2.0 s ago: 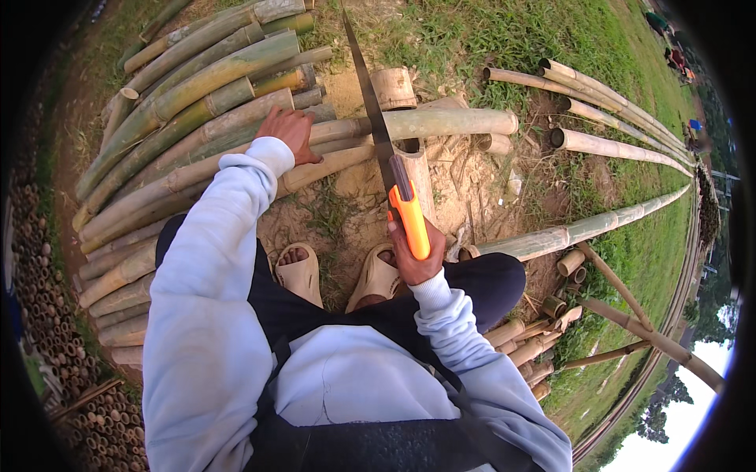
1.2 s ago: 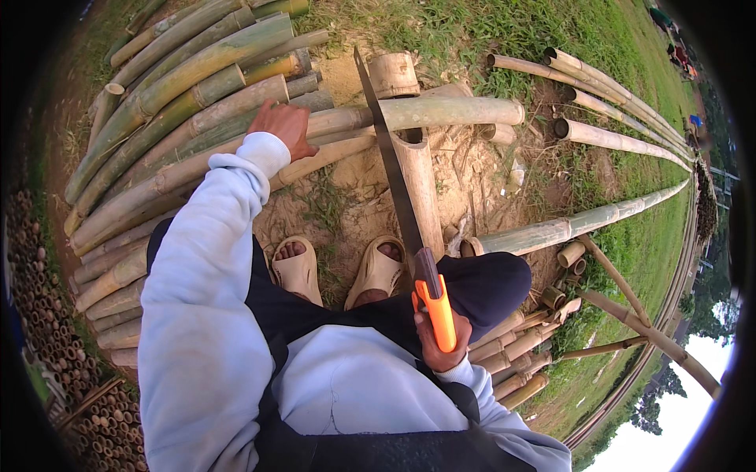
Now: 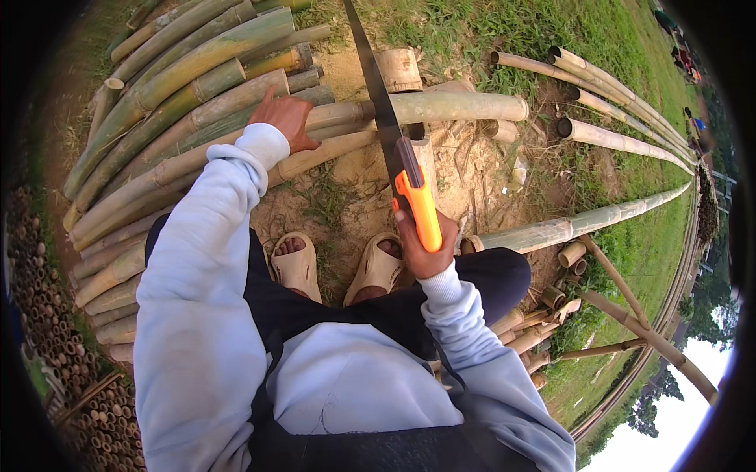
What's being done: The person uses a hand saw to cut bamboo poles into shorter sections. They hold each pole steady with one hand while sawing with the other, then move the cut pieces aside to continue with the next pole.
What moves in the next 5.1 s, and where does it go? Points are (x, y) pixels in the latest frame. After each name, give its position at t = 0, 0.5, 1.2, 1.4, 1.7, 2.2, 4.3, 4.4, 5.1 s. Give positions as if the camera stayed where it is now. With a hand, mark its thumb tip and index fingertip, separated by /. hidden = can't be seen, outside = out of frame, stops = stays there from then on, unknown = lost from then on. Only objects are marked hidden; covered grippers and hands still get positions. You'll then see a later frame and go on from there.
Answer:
hand saw with orange handle: (396, 151) (389, 133) (378, 121) (371, 121) (370, 130) (372, 131) (374, 138) (375, 137) (388, 200)
left hand: (314, 145)/(302, 114) (309, 164)/(308, 144) (324, 134)/(315, 100) (316, 137)/(310, 100) (317, 139)/(309, 101) (322, 139)/(311, 107) (322, 143)/(314, 111) (321, 142)/(313, 110) (309, 144)/(301, 110)
right hand: (400, 231)/(402, 225) (390, 195)/(390, 190) (373, 194)/(380, 189) (367, 193)/(375, 189) (365, 196)/(370, 193) (364, 203)/(373, 196) (374, 214)/(379, 206) (376, 211)/(381, 203) (389, 280)/(393, 266)

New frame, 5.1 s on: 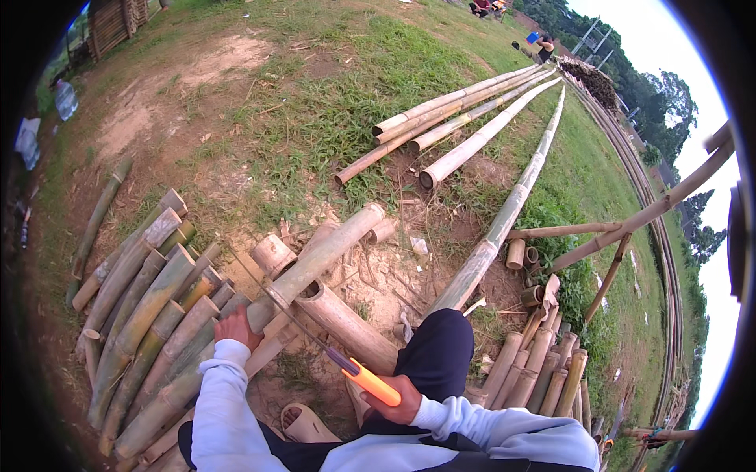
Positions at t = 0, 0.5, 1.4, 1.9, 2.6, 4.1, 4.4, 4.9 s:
hand saw with orange handle: (325, 348) (314, 334) (295, 306) (300, 307) (286, 298) (298, 306) (317, 337) (300, 311)
right hand: (362, 399)/(360, 388) (349, 385)/(348, 378) (331, 351)/(331, 346) (343, 363)/(343, 357) (317, 338)/(320, 341) (334, 353)/(337, 349) (353, 388)/(355, 382) (334, 364)/(339, 362)

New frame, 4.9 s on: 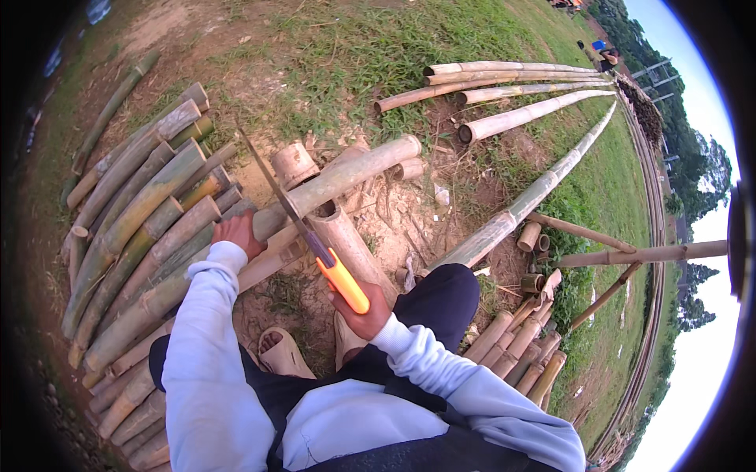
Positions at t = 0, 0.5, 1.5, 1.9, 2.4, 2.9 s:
hand saw with orange handle: (306, 231) (312, 238) (302, 223) (310, 227) (331, 271) (350, 308)
right hand: (331, 296)/(336, 294) (344, 300)/(344, 296) (333, 284)/(337, 282) (341, 287)/(343, 286) (356, 327)/(354, 319) (381, 363)/(377, 356)

